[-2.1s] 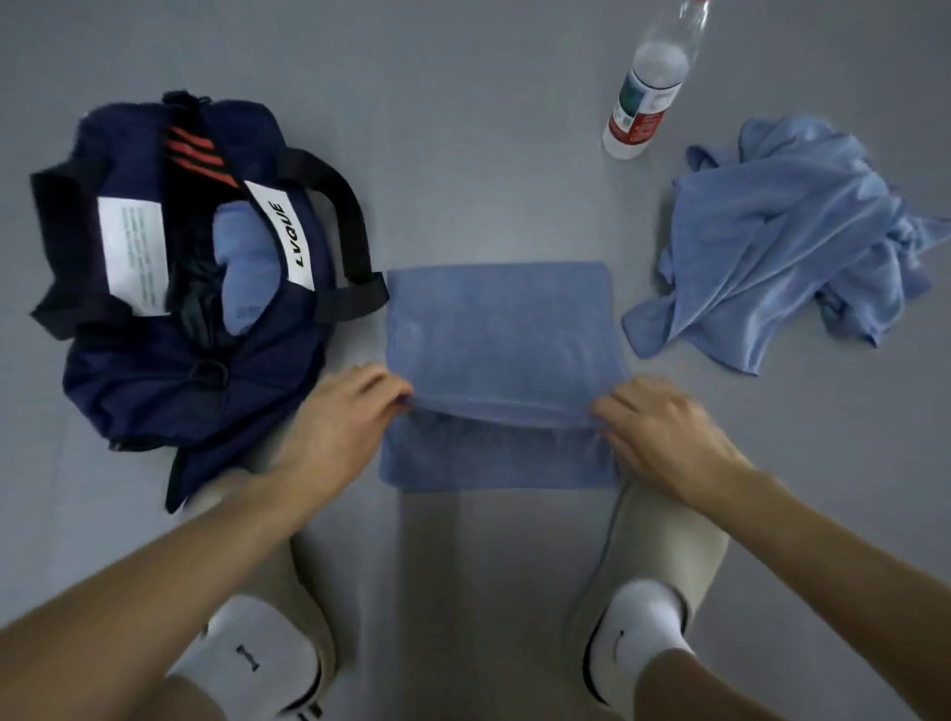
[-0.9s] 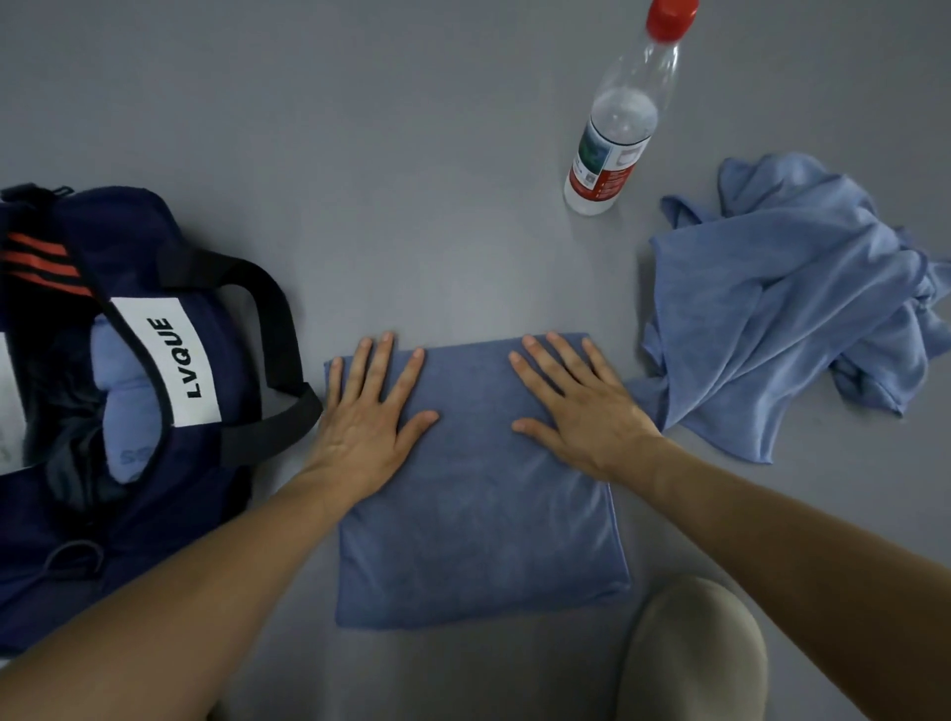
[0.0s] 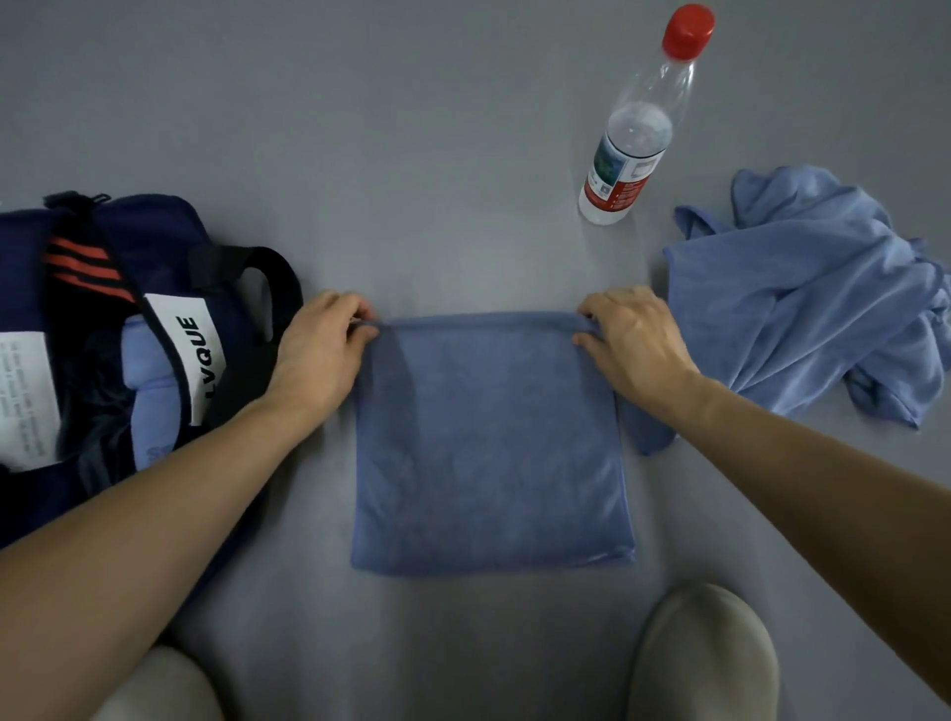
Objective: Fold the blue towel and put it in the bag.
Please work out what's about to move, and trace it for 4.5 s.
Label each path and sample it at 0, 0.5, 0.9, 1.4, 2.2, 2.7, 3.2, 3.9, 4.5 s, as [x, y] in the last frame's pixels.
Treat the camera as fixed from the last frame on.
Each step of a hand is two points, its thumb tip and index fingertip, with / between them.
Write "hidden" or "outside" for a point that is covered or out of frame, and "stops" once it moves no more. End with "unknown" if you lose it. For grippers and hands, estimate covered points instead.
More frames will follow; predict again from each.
blue towel: [490, 443] [488, 488] [488, 502] [491, 466] [497, 447] [488, 458] [476, 425] [487, 411] [487, 387]
left hand: [368, 327]/[367, 323] [365, 533]/[361, 532] [451, 492]/[419, 439] [434, 425]/[414, 374] [409, 398]/[410, 388] [399, 464]/[386, 433] [488, 405]/[441, 343] [512, 441]/[511, 379] [492, 422]/[489, 411]
right hand: [585, 334]/[590, 322] [625, 535]/[611, 531] [541, 515]/[530, 453] [546, 469]/[534, 409] [617, 402]/[610, 397] [585, 516]/[582, 514] [555, 512]/[523, 466] [526, 526]/[517, 503] [508, 442]/[516, 410]

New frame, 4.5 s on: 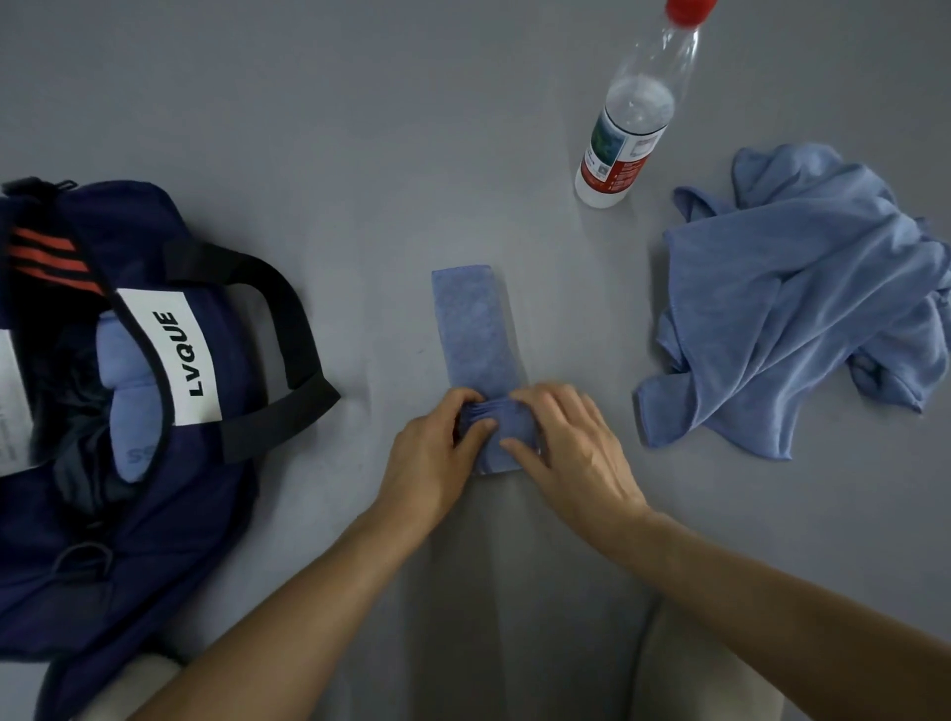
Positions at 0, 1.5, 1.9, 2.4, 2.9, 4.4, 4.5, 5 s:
blue towel: [483, 379] [482, 373] [484, 375] [483, 375] [469, 364] [165, 453] [161, 443] [153, 430]
left hand: [489, 415]/[486, 403] [479, 410]/[468, 366] [482, 428]/[479, 360] [479, 352]/[450, 376] [476, 362]/[457, 352] [165, 530]/[173, 499] [162, 530]/[161, 529] [156, 439]/[95, 381]
right hand: [506, 436]/[514, 402] [513, 426]/[495, 371] [512, 433]/[505, 375] [489, 372]/[493, 326] [481, 375]/[477, 355] [176, 478]/[191, 385] [172, 480]/[186, 388] [184, 475]/[192, 387]

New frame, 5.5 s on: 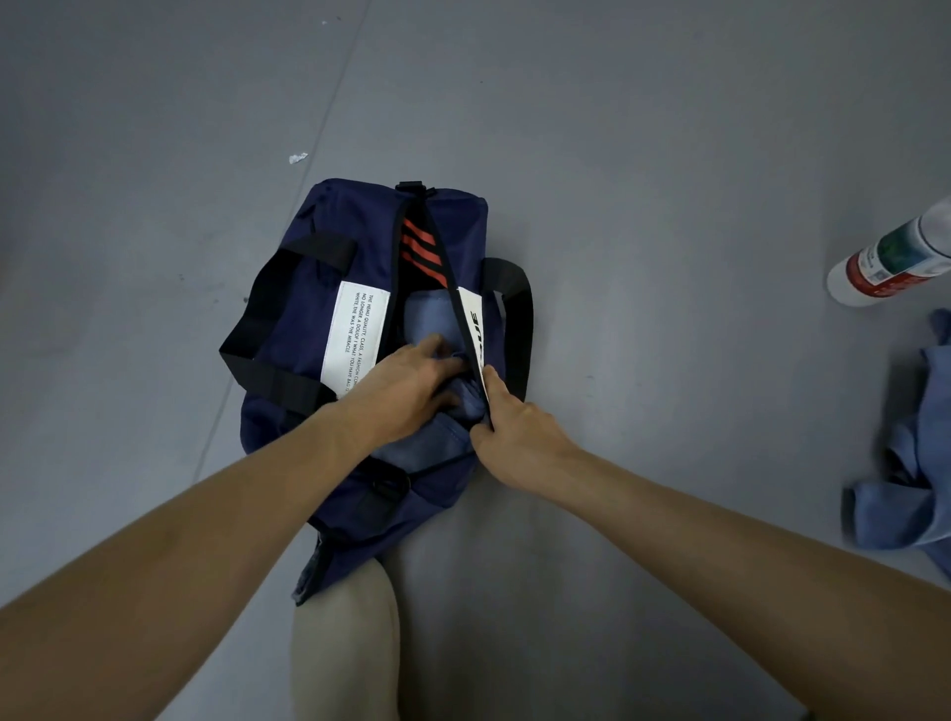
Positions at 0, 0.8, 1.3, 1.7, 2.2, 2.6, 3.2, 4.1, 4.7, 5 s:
blue towel: [458, 398] [436, 396] [421, 386] stops
blue towel: [909, 498] [909, 498] [909, 498] [909, 498] outside hidden hidden hidden outside hidden
left hand: [453, 394]/[459, 373] [455, 422]/[446, 361] [584, 400]/[589, 328] [896, 502]/[912, 465] outside unknown
right hand: [480, 421]/[488, 357] [466, 433]/[478, 365] [645, 426]/[660, 345] outside outside unknown

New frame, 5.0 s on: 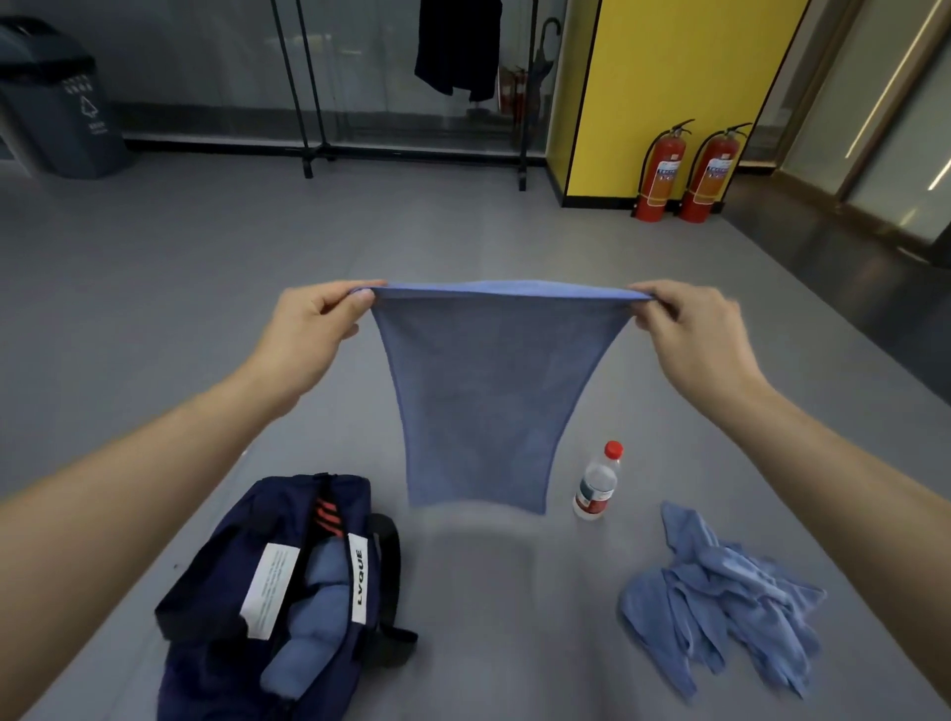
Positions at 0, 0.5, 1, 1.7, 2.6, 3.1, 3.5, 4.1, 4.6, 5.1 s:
blue towel: [487, 389] [496, 527] [498, 606] [498, 620] [494, 593] [496, 576] [494, 591] [508, 684] [503, 716] [508, 719]
left hand: [365, 292]/[385, 279] [396, 584]/[411, 577] outside [476, 507]/[469, 479] [452, 471]/[448, 464] [472, 463]/[475, 455] [438, 452]/[443, 451] [429, 686]/[430, 680] outside [493, 632]/[477, 591]
right hand: [649, 302]/[622, 299] [620, 582]/[595, 567] outside [528, 506]/[534, 485] [523, 474]/[523, 457] [483, 470]/[493, 470] [530, 463]/[536, 464] [615, 706]/[588, 686] outside [526, 647]/[532, 603]

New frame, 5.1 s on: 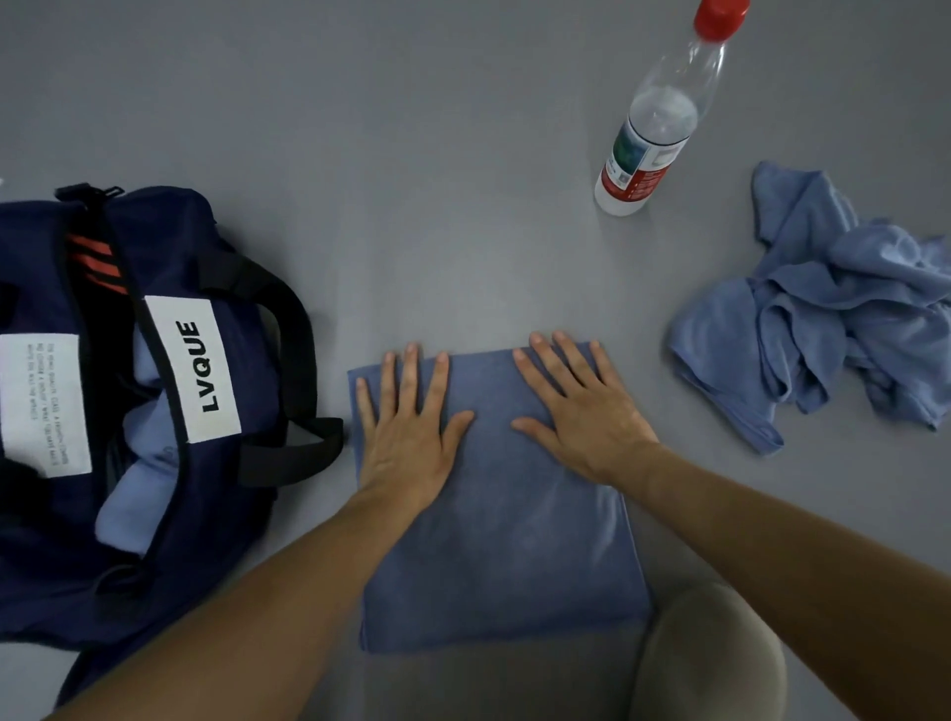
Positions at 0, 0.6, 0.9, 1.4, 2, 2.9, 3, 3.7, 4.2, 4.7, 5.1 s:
blue towel: [498, 498] [491, 438] [493, 430] [499, 445] [496, 467] [495, 425] [494, 426] [501, 411] [500, 448] [506, 424] [500, 417]
left hand: [465, 408]/[435, 353] [378, 334]/[381, 307] [378, 309]/[376, 300] [364, 465]/[372, 452] [462, 470]/[461, 419] [435, 405]/[417, 355] [427, 398]/[416, 356] [384, 364]/[382, 359] [436, 467]/[414, 460] [510, 367]/[504, 315] [530, 418]/[521, 356]
right hand: [518, 418]/[526, 356] [576, 330]/[576, 299] [589, 307]/[588, 296] [640, 436]/[630, 436] [527, 465]/[527, 408] [557, 410]/[563, 355] [570, 395]/[566, 353] [623, 373]/[615, 366] [582, 458]/[583, 453] [578, 516]/[542, 471] [554, 517]/[528, 492]

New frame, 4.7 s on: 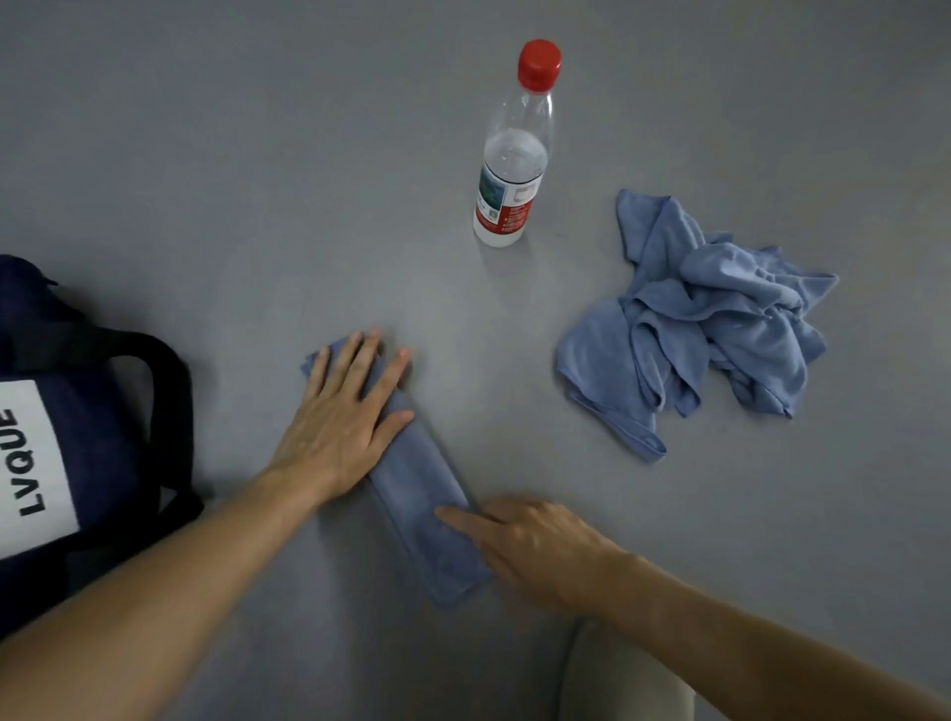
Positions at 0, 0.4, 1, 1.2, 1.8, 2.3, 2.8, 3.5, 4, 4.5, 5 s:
blue towel: [404, 468] [397, 462] [386, 424] [384, 421] [386, 416] [378, 442] [380, 433] [234, 397] outside outside outside
left hand: [403, 408]/[395, 354] [428, 458]/[414, 395] [402, 487]/[394, 444] [401, 469]/[395, 441] [404, 506]/[387, 439] [381, 459]/[373, 444] [385, 497]/[371, 433] [216, 371]/[236, 341] outside outside outside
right hand: [484, 554]/[444, 512] [461, 558]/[430, 538] [414, 461]/[451, 486] [419, 468]/[413, 437] [431, 492]/[405, 439] [408, 476]/[396, 433] [410, 469]/[396, 422] [240, 389]/[236, 385] outside [10, 472]/outside outside

